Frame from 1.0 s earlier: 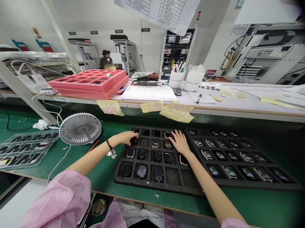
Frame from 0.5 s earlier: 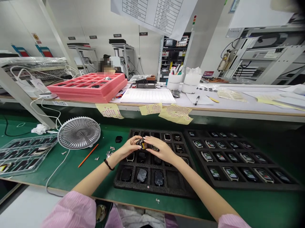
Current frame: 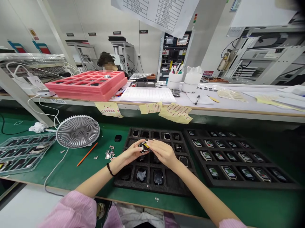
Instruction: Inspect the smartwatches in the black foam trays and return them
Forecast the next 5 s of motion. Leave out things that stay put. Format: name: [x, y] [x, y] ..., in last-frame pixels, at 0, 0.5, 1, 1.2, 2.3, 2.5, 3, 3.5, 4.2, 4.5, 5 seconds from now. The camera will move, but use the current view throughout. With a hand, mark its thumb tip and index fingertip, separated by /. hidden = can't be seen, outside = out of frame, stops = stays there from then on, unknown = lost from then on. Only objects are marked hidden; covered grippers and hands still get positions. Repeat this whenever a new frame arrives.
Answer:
stack of smartwatches: [144, 147] [148, 145] [138, 139] [128, 149] [141, 155] [143, 157] [148, 162] [132, 165] [136, 162] [136, 160] [138, 160]
left hand: [143, 149]/[145, 141] [146, 142]/[149, 143] [136, 138]/[139, 134] [131, 155]/[135, 146] [139, 159]/[146, 156] [139, 158]/[147, 154] [142, 163]/[152, 158] [130, 170]/[134, 153] [113, 159]/[113, 159] [121, 153]/[120, 154] [129, 155]/[132, 151]
right hand: [152, 149]/[146, 144] [152, 149]/[150, 140] [148, 157]/[146, 143] [155, 167]/[151, 154] [156, 172]/[150, 167] [156, 171]/[149, 167] [146, 164]/[148, 150] [132, 160]/[132, 153] [139, 156]/[133, 152] [139, 155]/[135, 148] [140, 157]/[140, 148]

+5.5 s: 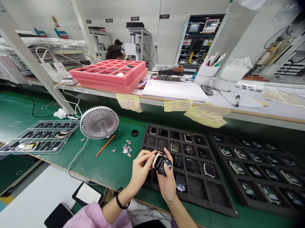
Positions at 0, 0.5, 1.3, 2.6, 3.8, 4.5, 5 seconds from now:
left hand: [155, 157]/[158, 152] [154, 158]/[157, 156] [129, 154]/[128, 155] [153, 157]/[156, 156] [144, 156]/[149, 152] [129, 145]/[131, 147] [155, 158]/[157, 160]

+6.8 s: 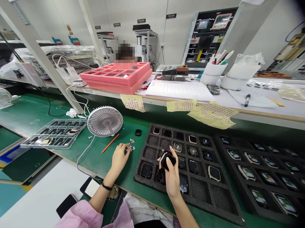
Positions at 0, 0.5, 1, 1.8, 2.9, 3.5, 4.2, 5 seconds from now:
stack of smartwatches: [167, 160] [166, 161] [158, 167] [153, 179] [166, 162] [166, 158] [169, 144] [169, 149]
left hand: [129, 148]/[130, 146] [129, 148]/[130, 149] [150, 155]/[152, 155] [155, 174]/[157, 176] [159, 163]/[171, 153] [173, 166]/[172, 149] [166, 146]/[162, 135] [157, 142]/[157, 139]
right hand: [168, 158]/[170, 148] [169, 156]/[168, 147] [162, 157]/[152, 155] [154, 166]/[146, 174] [160, 158]/[171, 141] [167, 160]/[162, 150] [170, 144]/[167, 141] [167, 148]/[166, 144]

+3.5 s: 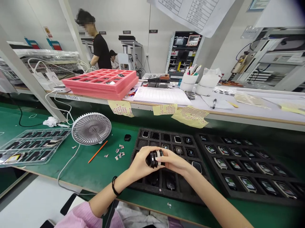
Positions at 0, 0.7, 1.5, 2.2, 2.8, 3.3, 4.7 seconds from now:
stack of smartwatches: [154, 159] [157, 146] [158, 150] stops
left hand: [162, 165]/[159, 150] [155, 148]/[151, 139] [147, 145]/[146, 142] [146, 145]/[145, 142] [146, 144]/[145, 142] [145, 144]/[145, 142] [144, 143]/[144, 139]
right hand: [156, 160]/[151, 152] [158, 146]/[156, 143] [156, 150]/[154, 147] stops

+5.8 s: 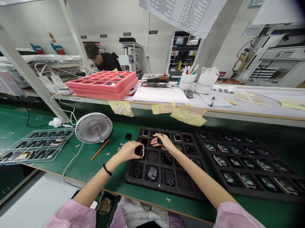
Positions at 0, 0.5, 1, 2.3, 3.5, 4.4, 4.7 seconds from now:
stack of smartwatches: hidden hidden [168, 159] [201, 165] hidden [155, 162] [148, 166]
left hand: [143, 158]/[145, 147] [157, 166]/[160, 154] [166, 163]/[173, 157] [197, 166]/[201, 163] [169, 183]/[177, 176] [159, 170]/[157, 158] [148, 165]/[149, 158]
right hand: [154, 133]/[151, 137] [155, 141]/[150, 139] [183, 168]/[177, 159] [212, 175]/[207, 167] [206, 178]/[202, 171] [167, 166]/[165, 156] [158, 172]/[153, 162]

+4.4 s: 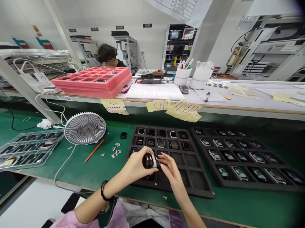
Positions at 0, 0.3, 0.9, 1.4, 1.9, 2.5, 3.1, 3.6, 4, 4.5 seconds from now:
stack of smartwatches: [150, 161] [143, 166] [144, 169] [145, 166] [150, 167] [145, 168] [152, 164] stops
left hand: [155, 169]/[153, 157] [143, 166]/[145, 157] [144, 168]/[147, 159] [146, 162]/[148, 160] [146, 171]/[155, 156] [140, 169]/[143, 154] [119, 149]/[118, 151] [135, 153]/[139, 153] [140, 165]/[145, 159] [139, 169]/[147, 168]
right hand: [163, 165]/[161, 154] [153, 172]/[148, 162] [156, 172]/[149, 165] [151, 179]/[150, 161] [152, 170]/[153, 154] [144, 163]/[142, 155] [155, 156]/[148, 153] stops

